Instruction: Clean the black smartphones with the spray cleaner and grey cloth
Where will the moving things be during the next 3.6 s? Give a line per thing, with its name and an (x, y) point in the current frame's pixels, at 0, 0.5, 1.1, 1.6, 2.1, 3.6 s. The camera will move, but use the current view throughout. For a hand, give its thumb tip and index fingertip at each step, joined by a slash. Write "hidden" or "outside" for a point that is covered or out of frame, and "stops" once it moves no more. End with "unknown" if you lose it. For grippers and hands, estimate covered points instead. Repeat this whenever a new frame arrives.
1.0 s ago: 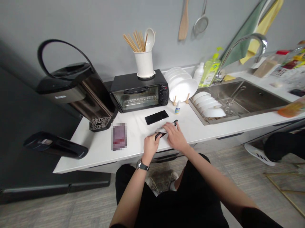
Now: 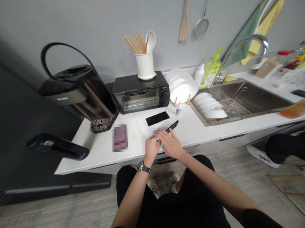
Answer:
grey cloth: (159, 134) (163, 136) (164, 131) (165, 132) (160, 129) (166, 119)
left hand: (158, 139)/(160, 139) (159, 138)/(161, 139) (160, 137)/(161, 136) (159, 137)/(160, 137) (158, 137)/(160, 138) (166, 127)/(167, 133)
right hand: (165, 144)/(156, 135) (166, 145)/(159, 133) (169, 142)/(161, 131) (167, 144)/(159, 131) (162, 149)/(154, 135) (173, 120)/(165, 114)

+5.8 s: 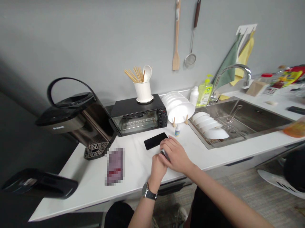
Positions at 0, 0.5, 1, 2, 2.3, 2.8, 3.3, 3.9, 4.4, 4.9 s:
black smartphone: (165, 154) (168, 152) (170, 151) (168, 158) (168, 158) (168, 157) (168, 157) (162, 160) (165, 156) (167, 153)
grey cloth: (165, 149) (172, 148) (174, 146) (165, 150) (175, 138) (176, 141) (179, 154) (177, 147) (164, 158) (161, 156)
left hand: (164, 157)/(168, 161) (166, 157)/(170, 159) (166, 156)/(170, 157) (164, 157)/(169, 159) (165, 156)/(169, 156) (162, 154)/(166, 156) (163, 161)/(163, 156) (159, 162)/(161, 159) (156, 166)/(161, 165) (156, 164)/(160, 166)
right hand: (160, 154)/(160, 150) (163, 153)/(165, 149) (164, 153)/(168, 144) (162, 154)/(158, 147) (164, 155)/(158, 155) (163, 154)/(159, 148) (176, 149)/(179, 156) (178, 153)/(171, 149) (160, 167)/(156, 158) (155, 174)/(151, 159)

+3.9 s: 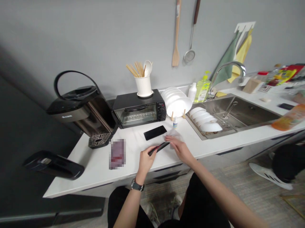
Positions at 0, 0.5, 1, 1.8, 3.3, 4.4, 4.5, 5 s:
black smartphone: (160, 148) (163, 146) (165, 143) (158, 149) (158, 149) (166, 144) stops
grey cloth: (173, 136) (162, 147) (159, 144) (168, 141) (172, 140) (161, 145) (162, 145) (159, 147)
left hand: (157, 150)/(160, 148) (154, 154)/(159, 154) (155, 152)/(158, 154) (157, 150)/(160, 151) (157, 150)/(161, 150) unknown
right hand: (174, 141)/(168, 138) (159, 154)/(155, 146) (154, 159)/(151, 147) (158, 146)/(159, 142) (159, 144)/(155, 141) (149, 155)/(146, 148) (154, 151)/(151, 144) (153, 155)/(151, 143)

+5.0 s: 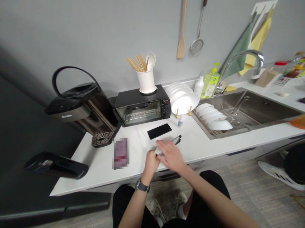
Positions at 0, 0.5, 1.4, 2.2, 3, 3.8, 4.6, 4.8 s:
black smartphone: (172, 143) (161, 143) (166, 145) (167, 145) hidden hidden (163, 146) (165, 147)
grey cloth: (163, 148) (173, 149) (167, 141) (166, 139) (163, 138) (160, 141) (160, 138) (157, 146)
left hand: (164, 151)/(164, 152) (159, 142)/(158, 142) (163, 147)/(167, 151) (161, 148)/(165, 152) (162, 147)/(165, 148) stops
right hand: (157, 156)/(155, 143) (173, 145)/(167, 142) (160, 141)/(162, 137) (158, 144)/(159, 135) (157, 146)/(153, 142) (157, 143)/(154, 136) (159, 140)/(163, 131) (156, 144)/(149, 142)

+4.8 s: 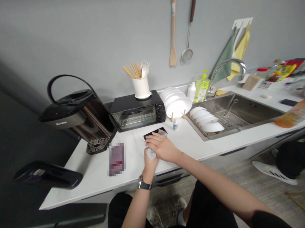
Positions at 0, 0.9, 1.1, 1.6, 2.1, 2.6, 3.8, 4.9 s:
black smartphone: (161, 150) (167, 153) (170, 154) (164, 155) (164, 154) (169, 152) stops
grey cloth: (153, 149) (173, 146) (186, 143) (175, 148) (172, 151) (160, 155) (166, 150) (171, 157)
left hand: (157, 150)/(159, 151) (168, 158)/(168, 146) (171, 163)/(167, 147) (160, 166)/(152, 146) (162, 165)/(153, 145) (157, 165)/(152, 146) (159, 163)/(155, 146) (160, 164)/(153, 144)
right hand: (152, 148)/(145, 146) (174, 147)/(168, 144) (190, 139)/(181, 144) (171, 155)/(170, 144) (173, 165)/(169, 152) (158, 176)/(155, 161) (160, 162)/(159, 149) (174, 166)/(169, 155)

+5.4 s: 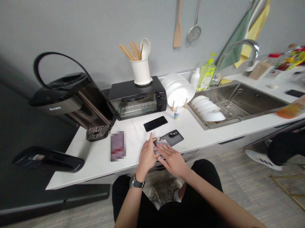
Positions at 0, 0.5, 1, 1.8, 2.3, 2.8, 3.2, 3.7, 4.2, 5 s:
grey cloth: (161, 146) (163, 139) (178, 137) (177, 135) (163, 145) (161, 140) (184, 134) (182, 133) (163, 142) (166, 138)
left hand: (156, 152)/(152, 133) (158, 150)/(153, 132) (162, 150)/(153, 131) (162, 151)/(154, 131) (156, 151)/(152, 132) (156, 150)/(154, 132) (163, 150)/(156, 131) stops
right hand: (158, 160)/(154, 148) (159, 147)/(161, 135) (178, 145)/(175, 134) (173, 143)/(177, 130) (163, 158)/(158, 148) (152, 152)/(154, 140) (174, 142)/(176, 131) (172, 143)/(174, 131) (164, 152)/(159, 141) (165, 149)/(163, 135)

